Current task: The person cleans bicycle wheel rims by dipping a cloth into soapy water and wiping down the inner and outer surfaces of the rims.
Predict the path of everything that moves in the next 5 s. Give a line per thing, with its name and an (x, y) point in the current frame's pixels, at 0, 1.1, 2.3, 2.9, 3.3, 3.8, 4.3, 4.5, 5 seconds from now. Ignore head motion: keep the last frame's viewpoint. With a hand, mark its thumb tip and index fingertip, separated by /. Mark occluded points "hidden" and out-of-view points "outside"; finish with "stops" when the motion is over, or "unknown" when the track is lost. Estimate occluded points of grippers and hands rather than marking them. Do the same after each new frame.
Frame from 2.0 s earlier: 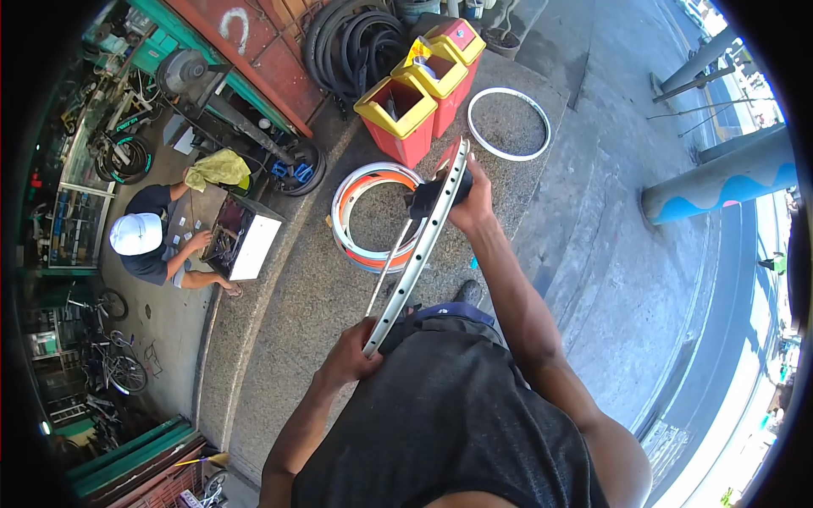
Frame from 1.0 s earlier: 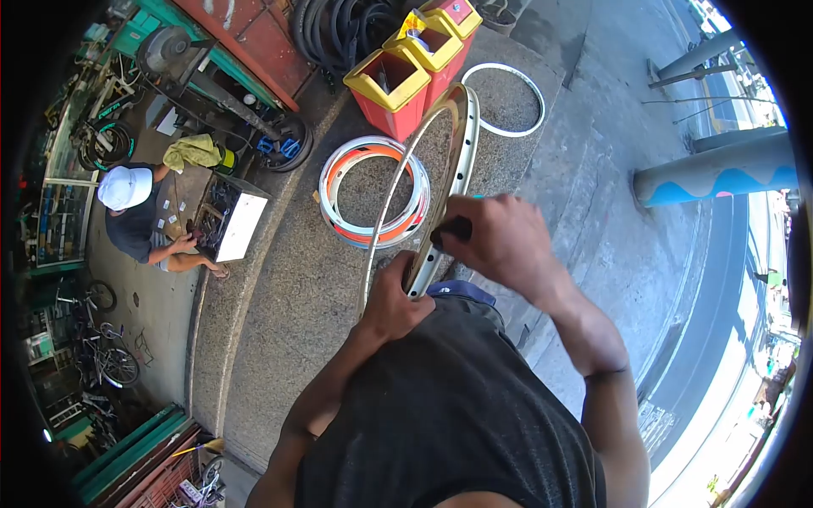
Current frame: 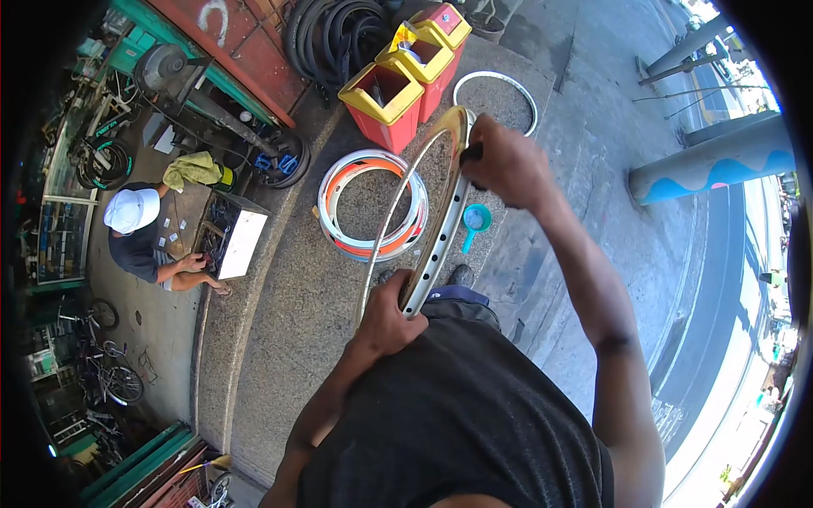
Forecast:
white bicycle rim with red decals: (436, 222) (441, 235) (445, 239) (452, 217) (449, 193) (458, 211) (447, 205) (439, 224) (436, 211)
dark cleaning cloth: (473, 160) (481, 170) (489, 186) (457, 187) (447, 254) (505, 199) (441, 271) (464, 191) (451, 225)
left hand: (420, 311)/(416, 279) (416, 317)/(414, 288) (420, 326)/(419, 296) (413, 319)/(416, 295) (421, 280)/(421, 272) (438, 291)/(439, 275) (441, 287)/(435, 267) (436, 290)/(431, 273) (434, 293)/(427, 279)
right hand: (468, 170)/(476, 147) (493, 173)/(479, 159) (474, 156)/(483, 157) (505, 142)/(449, 158) (442, 212)/(420, 221) (500, 184)/(544, 179) (450, 286)/(448, 258) (470, 206)/(469, 174) (461, 236)/(458, 202)

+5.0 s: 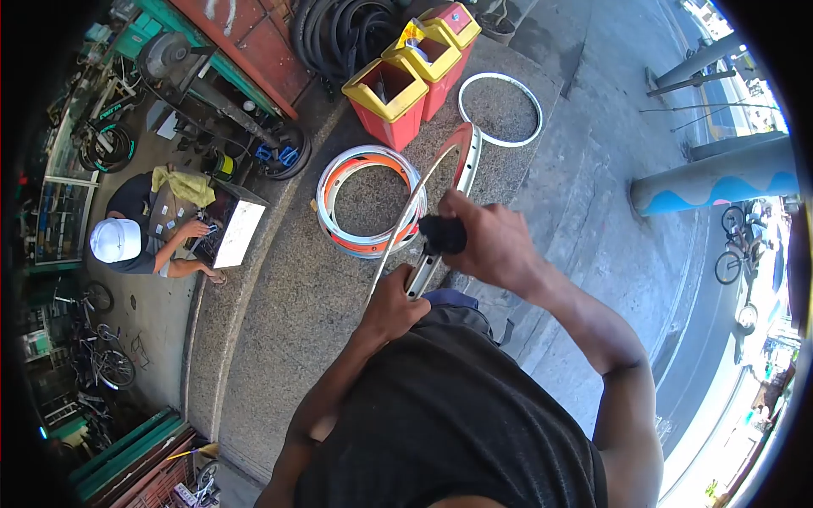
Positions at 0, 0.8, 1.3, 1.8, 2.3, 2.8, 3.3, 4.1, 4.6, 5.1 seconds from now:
white bicycle rim with red decals: (429, 216) (447, 232) (454, 234) (445, 230) (432, 251) (443, 252) (430, 257) (455, 249) (470, 234) (473, 225)
dark cleaning cloth: (442, 234) (483, 167) (455, 246) (446, 242) (465, 183) (480, 171) (463, 206) (519, 165) (468, 205) (537, 208)
left hand: (422, 298)/(416, 284) (422, 301)/(420, 289) (429, 306)/(422, 294) (420, 306)/(417, 297) (417, 317)/(414, 308) (415, 327)/(413, 313) (413, 325)/(410, 315) (406, 347)/(411, 327) (413, 331)/(418, 306) (437, 314)/(435, 299)
right hand: (451, 245)/(451, 210) (478, 188)/(491, 160) (455, 257)/(465, 226) (445, 253)/(456, 222) (464, 201)/(473, 181) (476, 188)/(486, 167) (454, 226)/(470, 201) (512, 156)/(522, 156) (525, 185)/(477, 187) (546, 189)/(541, 190)

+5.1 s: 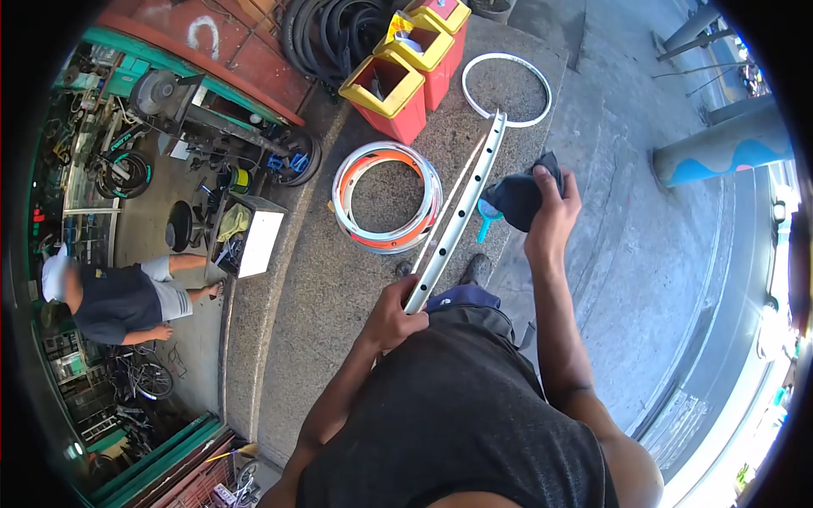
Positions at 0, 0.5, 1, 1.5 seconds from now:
white bicycle rim with red decals: (457, 220) (434, 233) (409, 229) (440, 235)
dark cleaning cloth: (521, 196) (471, 111) (491, 185) (478, 122)
left hand: (425, 315)/(425, 300) (401, 335)/(401, 319) (351, 326)/(363, 295) (381, 329)/(388, 289)
right hand: (527, 174)/(525, 175) (468, 102)/(476, 94) (509, 176)/(500, 177) (459, 152)/(473, 151)

